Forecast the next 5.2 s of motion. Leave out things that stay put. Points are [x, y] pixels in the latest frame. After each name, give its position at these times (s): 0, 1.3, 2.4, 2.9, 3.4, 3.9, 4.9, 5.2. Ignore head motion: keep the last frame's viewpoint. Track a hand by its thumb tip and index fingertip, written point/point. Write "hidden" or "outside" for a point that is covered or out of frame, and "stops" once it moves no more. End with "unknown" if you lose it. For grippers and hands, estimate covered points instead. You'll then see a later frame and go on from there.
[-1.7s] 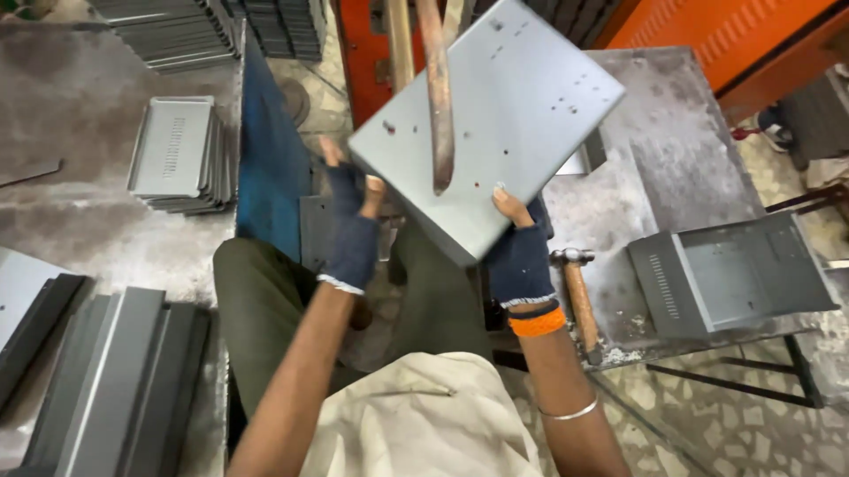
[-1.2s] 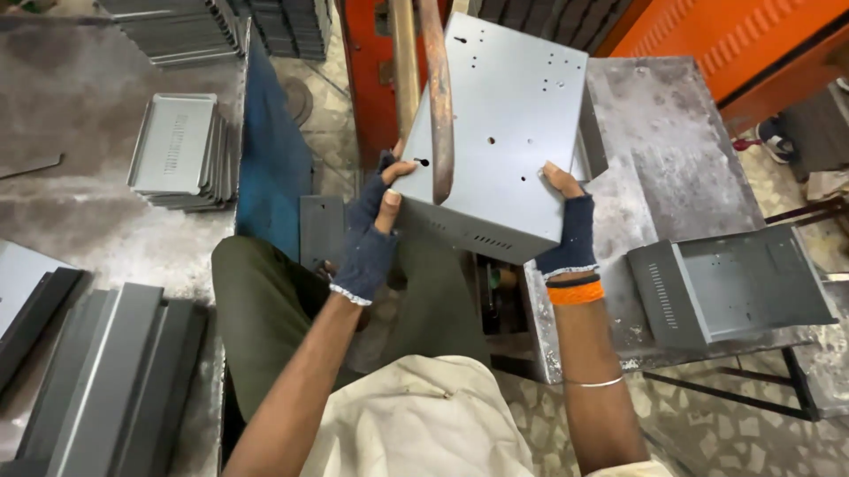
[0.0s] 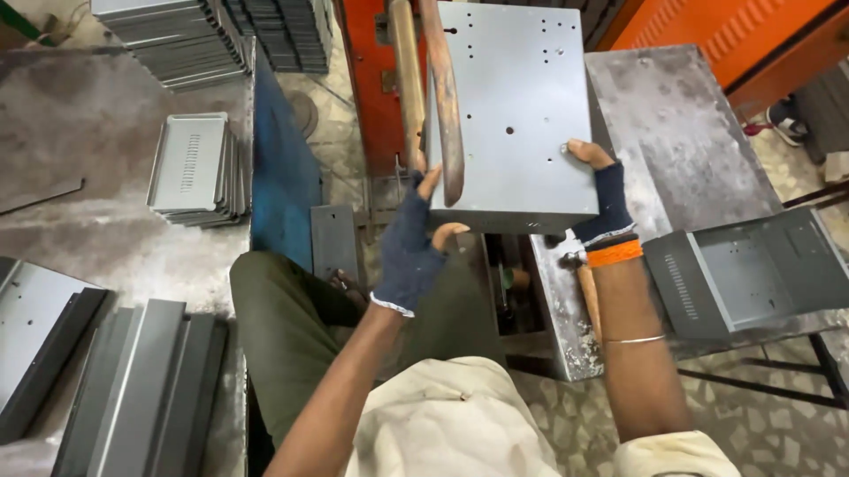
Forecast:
gray sheet-metal enclosure with vented end: [511, 119] [441, 124] [477, 174] [491, 189] [522, 177] [526, 181] [507, 167] [521, 185]
left hand: [461, 221]/[438, 172] [368, 211]/[352, 169] [412, 200]/[379, 193] [437, 178]/[411, 136] [441, 214]/[420, 154] [439, 220]/[420, 163] [430, 214]/[400, 161] [338, 180]/[417, 166]
right hand: [578, 156]/[565, 144] [502, 159]/[498, 147] [517, 212]/[524, 199] [471, 138]/[483, 149] [486, 150]/[500, 165] [485, 155]/[497, 172] [468, 145]/[476, 144] [473, 162]/[483, 170]

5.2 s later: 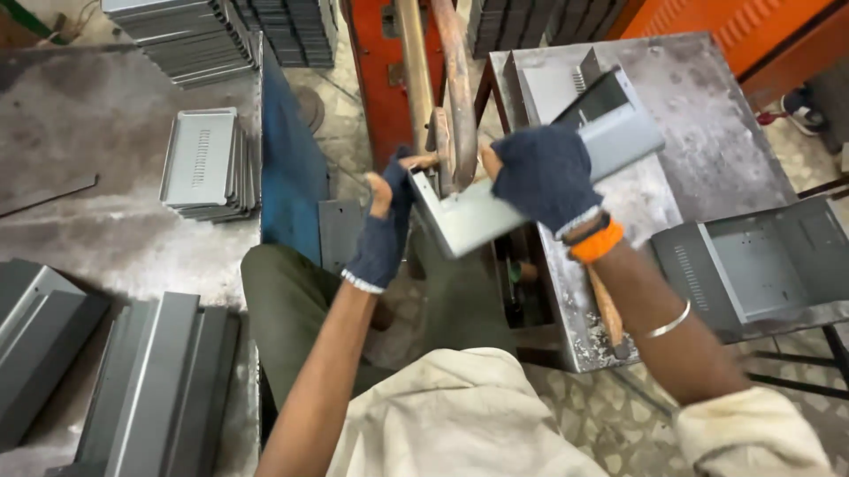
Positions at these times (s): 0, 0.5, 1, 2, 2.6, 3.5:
gray sheet-metal enclosure with vented end: [537, 172] [461, 269] [362, 194] [340, 168] [345, 171] [347, 155]
left hand: [358, 170]/[434, 155] [357, 240]/[377, 250] [437, 182]/[415, 202] [424, 168]/[413, 167] [421, 169]/[410, 167] [436, 150]/[417, 154]
right hand: [489, 151]/[499, 158] [542, 237]/[520, 240] [475, 244]/[491, 179] [461, 228]/[476, 158] [465, 218]/[479, 161] [479, 185]/[486, 149]

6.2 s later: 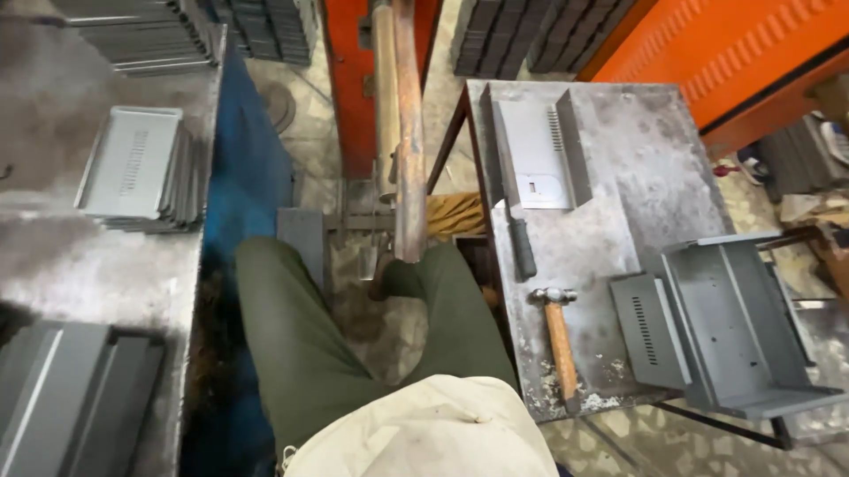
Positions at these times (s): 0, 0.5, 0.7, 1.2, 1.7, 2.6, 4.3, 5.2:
gray bent sheet-metal chassis with holes: [56, 404] [56, 404] [56, 404] [56, 404] [50, 376] [618, 159] [464, 196] [477, 225]
small gray vented end panel: [131, 162] [131, 162] [131, 162] [131, 162] [131, 162] [131, 162] [278, 276] [365, 265]

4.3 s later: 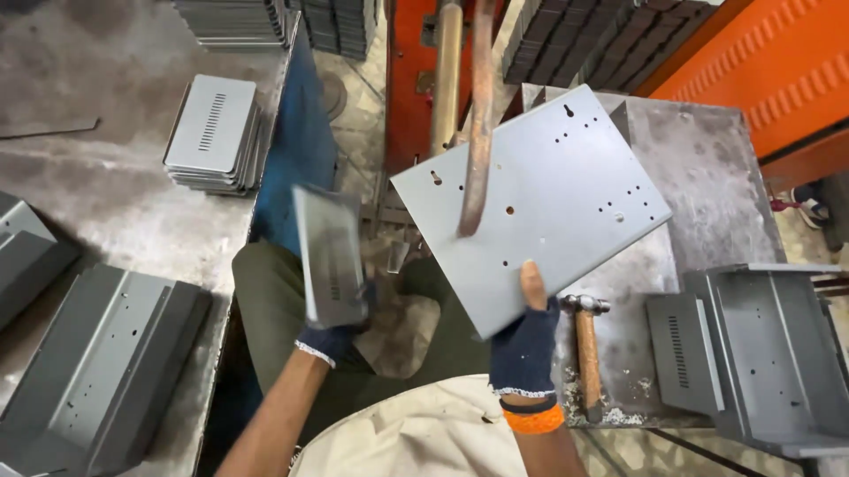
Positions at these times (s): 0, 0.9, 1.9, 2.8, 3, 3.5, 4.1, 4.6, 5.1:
gray bent sheet-metal chassis with holes: [531, 205] [544, 235] [534, 162] [542, 147] [541, 139] [540, 140] [539, 139] [538, 142] [544, 163]
small gray vented end panel: [330, 258] [420, 258] [426, 209] [436, 186] [436, 174] [435, 173] [437, 169] [433, 173] [442, 195]
left hand: [333, 257]/[373, 260] [402, 243]/[423, 256] [473, 296]/[398, 203] [488, 264]/[414, 170] [471, 260]/[405, 164] [478, 257]/[412, 160] [480, 256]/[414, 156] [473, 258]/[408, 157] [478, 278]/[417, 181]
right hand: [537, 260]/[533, 257] [505, 311]/[500, 288] [510, 249]/[500, 223] [526, 214]/[528, 200] [516, 211]/[514, 192] [519, 205]/[517, 194] [513, 199]/[517, 186] [519, 199]/[519, 190] [522, 231]/[524, 217]

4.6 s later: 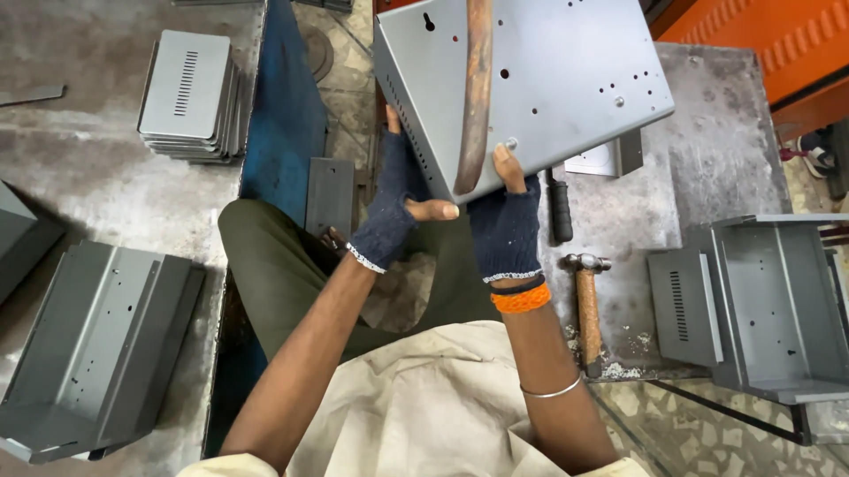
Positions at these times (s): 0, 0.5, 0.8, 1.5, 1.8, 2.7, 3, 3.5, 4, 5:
gray bent sheet-metal chassis with holes: [523, 80] [529, 105] [525, 117] [536, 108] [536, 106] [535, 95] [532, 91] [476, 80] [449, 70] [480, 160]
small gray vented end panel: [409, 119] [419, 145] [433, 205] [496, 223] [501, 223] [519, 218] [508, 215] [451, 209] [410, 193] [425, 214]
left hand: [457, 213]/[384, 106] [462, 235]/[396, 132] [392, 162]/[357, 110] [424, 169]/[449, 153] [420, 174]/[446, 160] [449, 199]/[457, 160] [443, 192]/[427, 142] [386, 184]/[374, 140] [344, 157]/[337, 124] [419, 160]/[381, 140]
right hand: [504, 148]/[504, 138] [507, 184]/[510, 168] [531, 193]/[538, 173] [586, 176]/[585, 158] [584, 176]/[575, 162] [597, 152]/[594, 138] [591, 148]/[587, 138] [539, 149]/[524, 140] [504, 144]/[493, 126] [517, 191]/[556, 170]

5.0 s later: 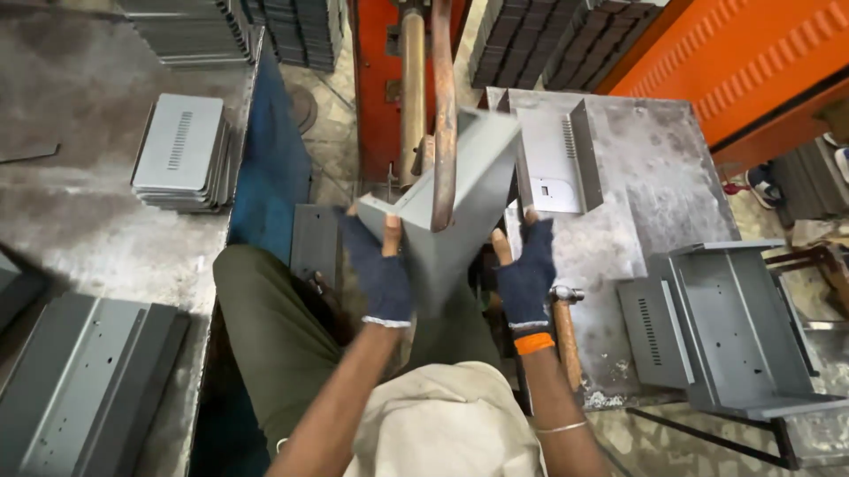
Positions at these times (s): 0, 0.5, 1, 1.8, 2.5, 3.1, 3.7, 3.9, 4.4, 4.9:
gray bent sheet-metal chassis with holes: [451, 205] [492, 194] [516, 201] [511, 193] [519, 201] [461, 301] [364, 289] [368, 301] stops
small gray vented end panel: [405, 258] [400, 224] [407, 231] [405, 224] [411, 229] [384, 310] [472, 302] [482, 312] [482, 291] [474, 278]
ball-peen hammer with wooden handle: [566, 339] [566, 339] [566, 339] [566, 339] [566, 339] [566, 339] [566, 339] [566, 339] [564, 330] [533, 384]
left hand: [395, 210]/[359, 194] [421, 217]/[401, 160] [424, 238]/[408, 176] [426, 221]/[413, 166] [367, 193]/[436, 199] [284, 253]/[338, 237] [402, 249]/[381, 275] [422, 256]/[397, 295] [399, 256]/[386, 281] [398, 254]/[388, 276]
right hand: [487, 231]/[521, 210] [453, 168]/[468, 178] [457, 184]/[469, 183] [458, 173]/[468, 173] [455, 185]/[468, 187] [476, 260]/[473, 290] [551, 266]/[521, 227] [523, 231]/[500, 203] [543, 317]/[586, 313] [522, 361]/[519, 358]

